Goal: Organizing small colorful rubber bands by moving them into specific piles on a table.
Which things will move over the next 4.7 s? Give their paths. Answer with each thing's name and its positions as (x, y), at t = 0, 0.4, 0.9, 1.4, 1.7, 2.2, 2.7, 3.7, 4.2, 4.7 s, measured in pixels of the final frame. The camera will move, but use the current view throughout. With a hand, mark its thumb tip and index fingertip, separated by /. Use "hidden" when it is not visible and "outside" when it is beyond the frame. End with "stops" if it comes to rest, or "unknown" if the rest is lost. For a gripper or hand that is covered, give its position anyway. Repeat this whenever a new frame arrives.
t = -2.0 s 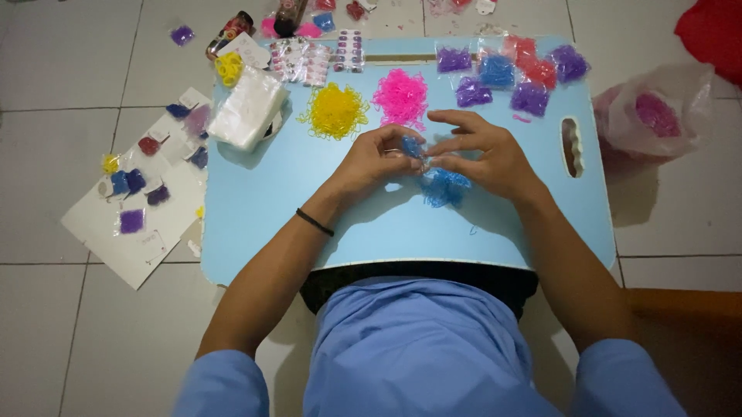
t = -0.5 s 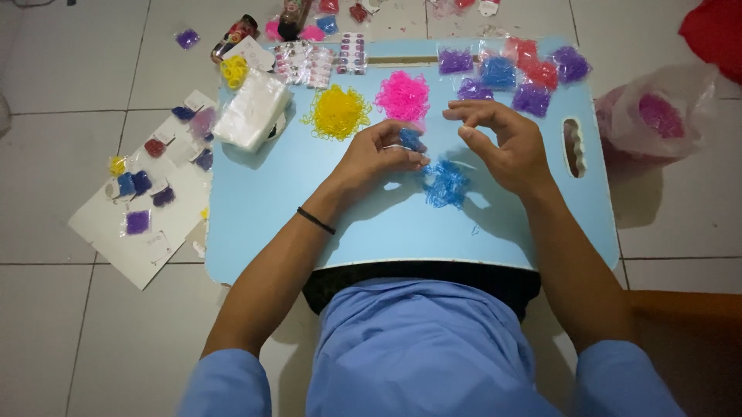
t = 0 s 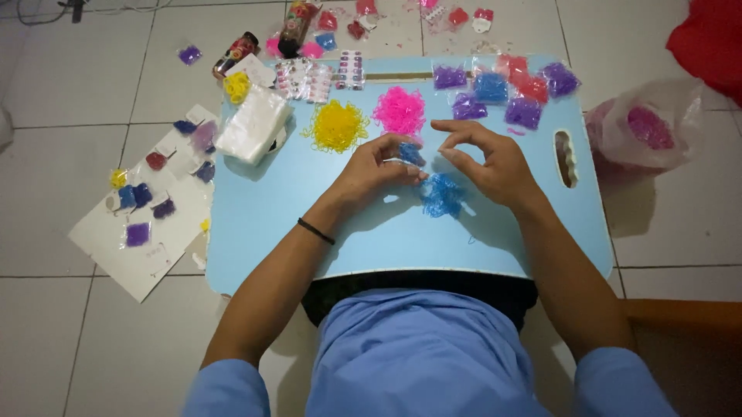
small clear plastic bag of blue rubber bands: (410, 155) (412, 157) (409, 153) (414, 153) (417, 151) (420, 180) (368, 141) (367, 145) (374, 146) (404, 164)
left hand: (416, 173)/(419, 144) (418, 174)/(419, 144) (414, 169)/(415, 138) (412, 169)/(413, 134) (431, 176)/(416, 111) (425, 176)/(431, 152) (386, 131)/(381, 108) (388, 130)/(382, 107) (394, 133)/(391, 112) (421, 183)/(425, 140)
right hand: (447, 152)/(444, 152) (445, 153)/(442, 155) (457, 141)/(440, 154) (441, 169)/(436, 166) (438, 163)/(430, 162) (410, 197)/(426, 195) (430, 155)/(432, 130) (403, 180)/(410, 178) (425, 152)/(428, 154) (435, 151)/(421, 158)

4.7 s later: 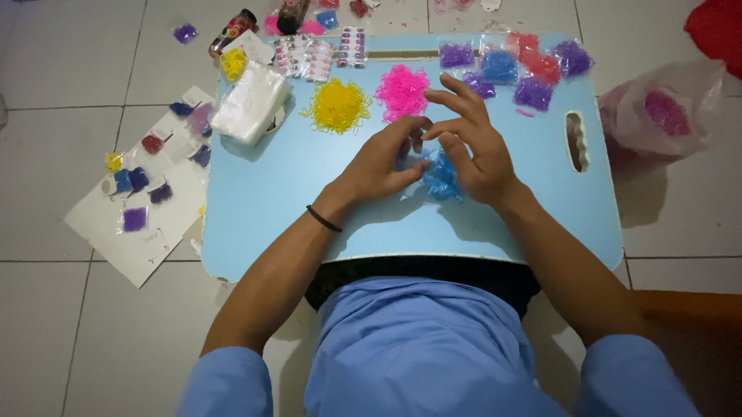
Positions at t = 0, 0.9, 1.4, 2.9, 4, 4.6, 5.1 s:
small clear plastic bag of blue rubber bands: (407, 151) (394, 141) (396, 140) (406, 146) (414, 127) (420, 134) (419, 131)
left hand: (425, 170)/(428, 126) (418, 145)/(416, 109) (418, 147)/(418, 110) (422, 162)/(426, 123) (417, 144)/(419, 110) (418, 153)/(423, 116) (419, 153)/(424, 118)
right hand: (440, 136)/(425, 144) (433, 161)/(434, 157) (441, 154)/(435, 146) (448, 134)/(441, 129) (454, 135)/(448, 129) (439, 139)/(434, 141) (438, 140)/(427, 121)

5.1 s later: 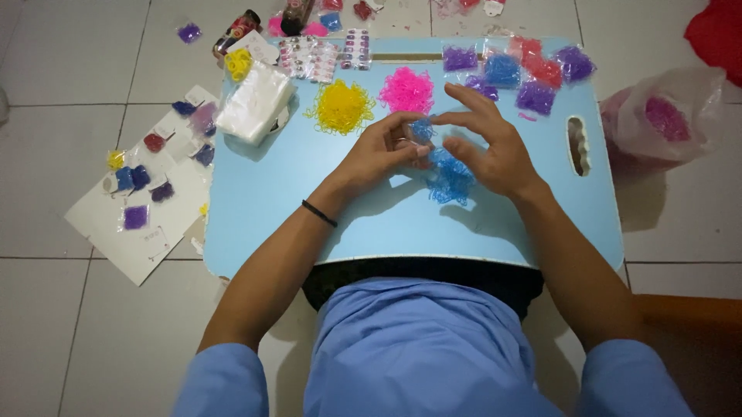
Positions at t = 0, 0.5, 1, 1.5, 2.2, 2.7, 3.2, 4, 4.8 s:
left hand: (422, 155)/(427, 120) (425, 157)/(429, 122) (423, 159)/(430, 124) (423, 158)/(428, 123) (425, 161)/(431, 126) (423, 159)/(429, 128) (417, 141)/(414, 106) (422, 152)/(415, 106) (420, 153)/(414, 107)
right hand: (441, 142)/(431, 122) (446, 140)/(439, 137) (440, 146)/(432, 133) (447, 136)/(441, 138) (441, 142)/(435, 138) (444, 143)/(437, 139) (458, 148)/(454, 140) (451, 156)/(446, 150) (446, 163)/(445, 156)

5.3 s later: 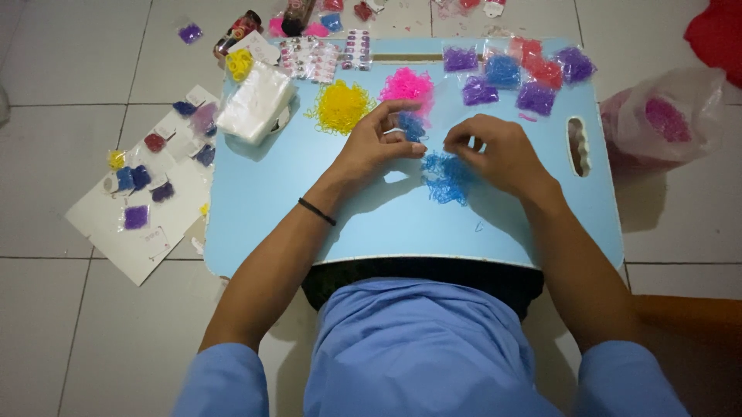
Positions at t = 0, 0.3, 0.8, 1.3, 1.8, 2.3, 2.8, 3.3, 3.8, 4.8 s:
small clear plastic bag of blue rubber bands: (410, 127) (413, 132) (420, 142) (420, 144) (423, 137) (410, 158) (412, 168) (415, 183) stops
left hand: (420, 151)/(413, 106) (422, 158)/(417, 111) (422, 166)/(424, 119) (422, 168)/(427, 122) (431, 147)/(420, 86) (500, 193)/(515, 165) (493, 205)/(492, 116) (482, 324)/(546, 248) (488, 289)/(536, 230) (512, 253)/(473, 204)
right hand: (453, 148)/(447, 142) (481, 106)/(491, 101) (443, 147)/(433, 133) (449, 141)/(436, 142) (448, 141)/(439, 137) (447, 147)/(453, 151) (452, 204)/(466, 184) (476, 315)/(477, 271) (463, 310)/(453, 265) (424, 222)/(434, 140)

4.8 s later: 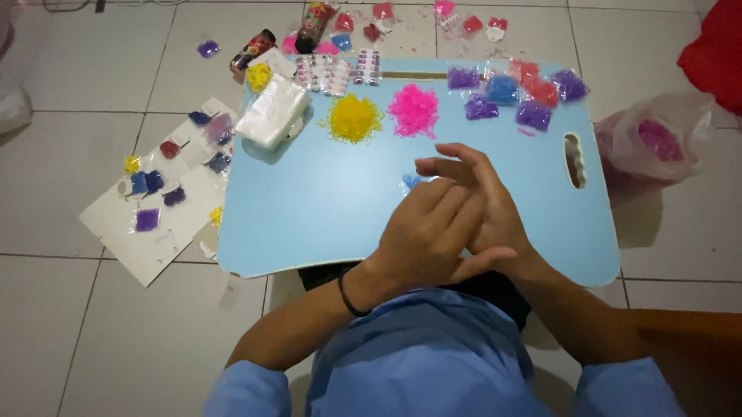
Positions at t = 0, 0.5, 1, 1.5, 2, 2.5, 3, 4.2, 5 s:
small clear plastic bag of blue rubber bands: (414, 183) (414, 183) (414, 183) (414, 183) (436, 175) (417, 157) (418, 161) stops
left hand: (516, 250)/(479, 205) (508, 287)/(489, 268) (397, 153)/(426, 129) (370, 152)/(388, 154) (446, 211)/(425, 158) (427, 161)/(418, 137) (427, 168)/(421, 144) stops
right hand: (432, 222)/(442, 146) (455, 217)/(405, 200) (529, 125)/(516, 131) (519, 138)/(511, 152) (457, 169)/(453, 170) (453, 156)/(455, 146) (444, 172)/(443, 167) (448, 169)/(450, 168) (452, 159)/(450, 152)

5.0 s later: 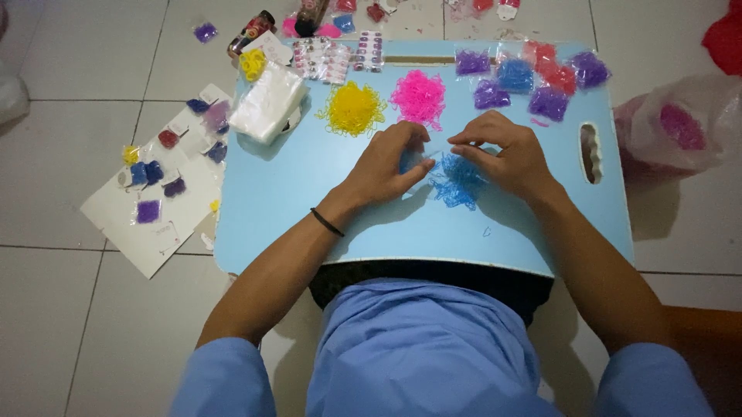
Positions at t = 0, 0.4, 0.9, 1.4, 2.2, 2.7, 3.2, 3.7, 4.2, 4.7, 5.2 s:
small clear plastic bag of blue rubber bands: (415, 160) (414, 161) (418, 167) hidden hidden hidden hidden (418, 175) stops
left hand: (430, 166)/(427, 139) (430, 168)/(429, 140) (433, 174)/(431, 142) (439, 191)/(453, 159) (445, 192)/(444, 160) (451, 202)/(445, 166) (441, 199)/(438, 163) (432, 183)/(432, 161) (432, 181)/(431, 161) (428, 175)/(431, 153) (439, 177)/(427, 151)
right hand: (455, 149)/(454, 143) (463, 142)/(458, 135) (437, 186)/(424, 156) (416, 215)/(437, 202) (428, 200)/(425, 194) (429, 202)/(429, 194) (426, 202)/(431, 195) (467, 146)/(471, 151) (465, 169)/(465, 164) (469, 166)/(461, 158) (466, 162)/(454, 157)

